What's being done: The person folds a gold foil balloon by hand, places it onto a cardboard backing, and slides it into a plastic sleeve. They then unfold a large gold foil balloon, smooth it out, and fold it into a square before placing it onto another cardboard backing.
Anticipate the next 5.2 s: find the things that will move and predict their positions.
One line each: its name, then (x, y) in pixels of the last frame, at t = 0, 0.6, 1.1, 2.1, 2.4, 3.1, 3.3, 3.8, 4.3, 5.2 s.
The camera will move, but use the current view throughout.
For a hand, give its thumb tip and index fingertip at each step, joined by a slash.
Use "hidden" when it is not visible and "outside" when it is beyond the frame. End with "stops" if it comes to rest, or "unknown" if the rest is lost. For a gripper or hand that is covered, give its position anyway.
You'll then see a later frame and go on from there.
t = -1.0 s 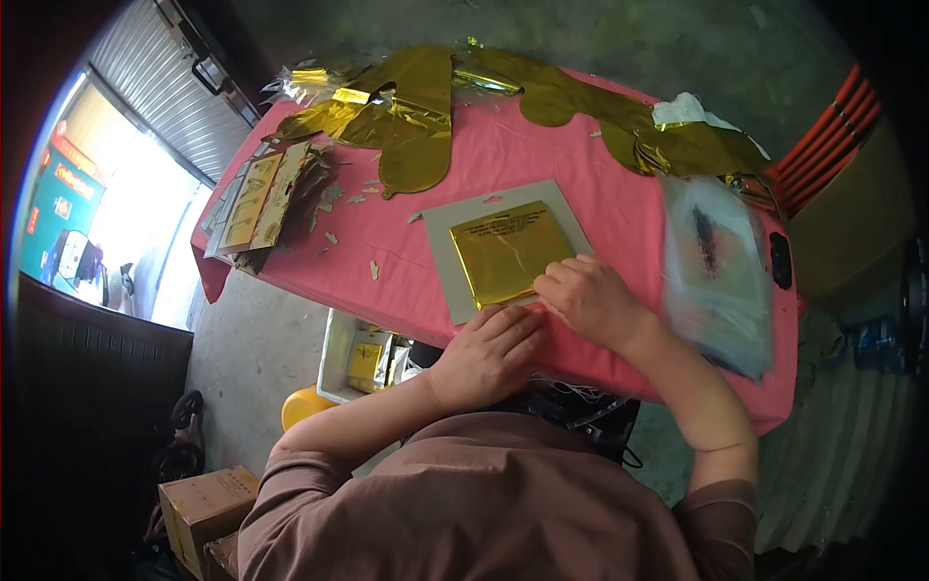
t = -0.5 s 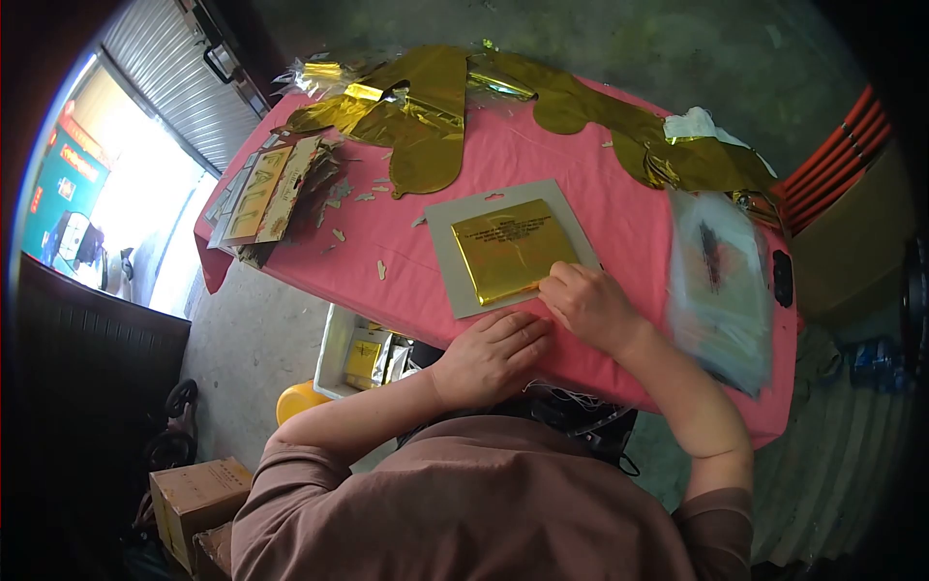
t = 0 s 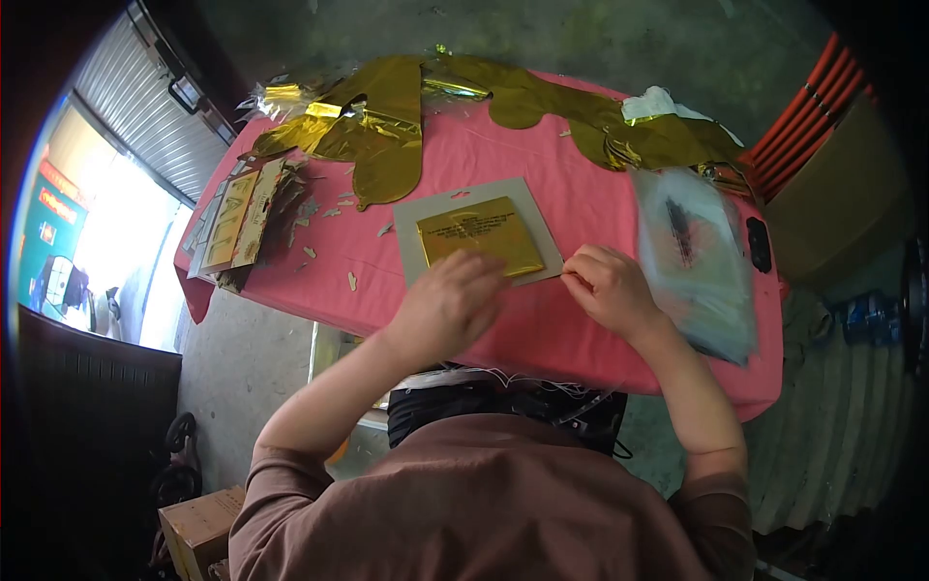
left hand: (493, 309)/(505, 283) (499, 285)/(514, 254) (502, 292)/(513, 254) unknown
right hand: (571, 275)/(577, 273) (531, 313)/(535, 299) (565, 315)/(574, 309) (696, 219)/(700, 218) (589, 282)/(600, 277) (566, 301)/(585, 286) (562, 317)/(586, 308) (553, 288)/(566, 287) (546, 296)/(550, 291) (454, 327)/(456, 320)

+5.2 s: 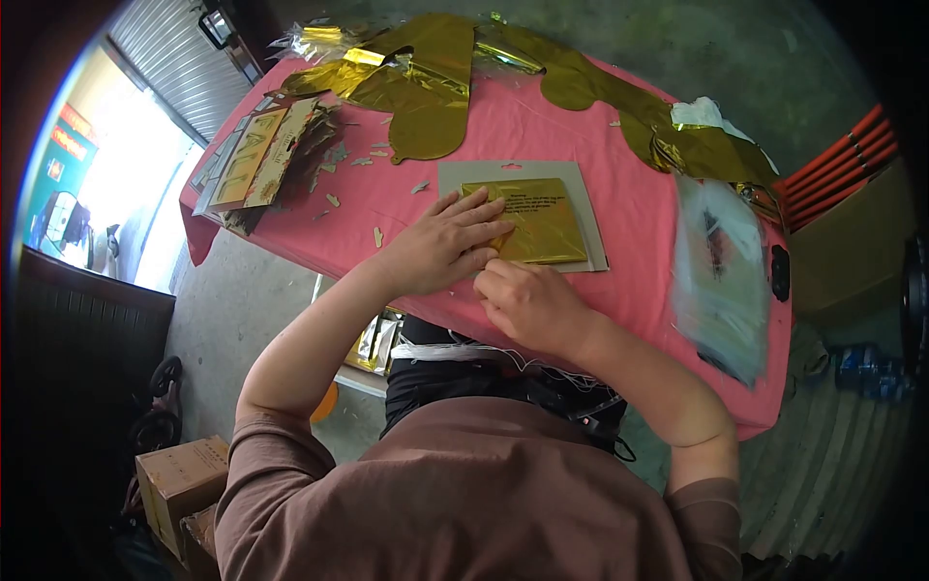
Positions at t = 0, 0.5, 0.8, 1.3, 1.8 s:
gold foil balloon on cardboard backing in plastic sleeve: (521, 221) (523, 228) (524, 232) stops
thin adhesive liner strip: hidden (632, 268) (692, 364) hidden hidden
right hand: (487, 302)/(490, 294) (678, 259)/(678, 262) (731, 296)/(735, 306) (608, 345)/(604, 312) (594, 280)/(603, 289)

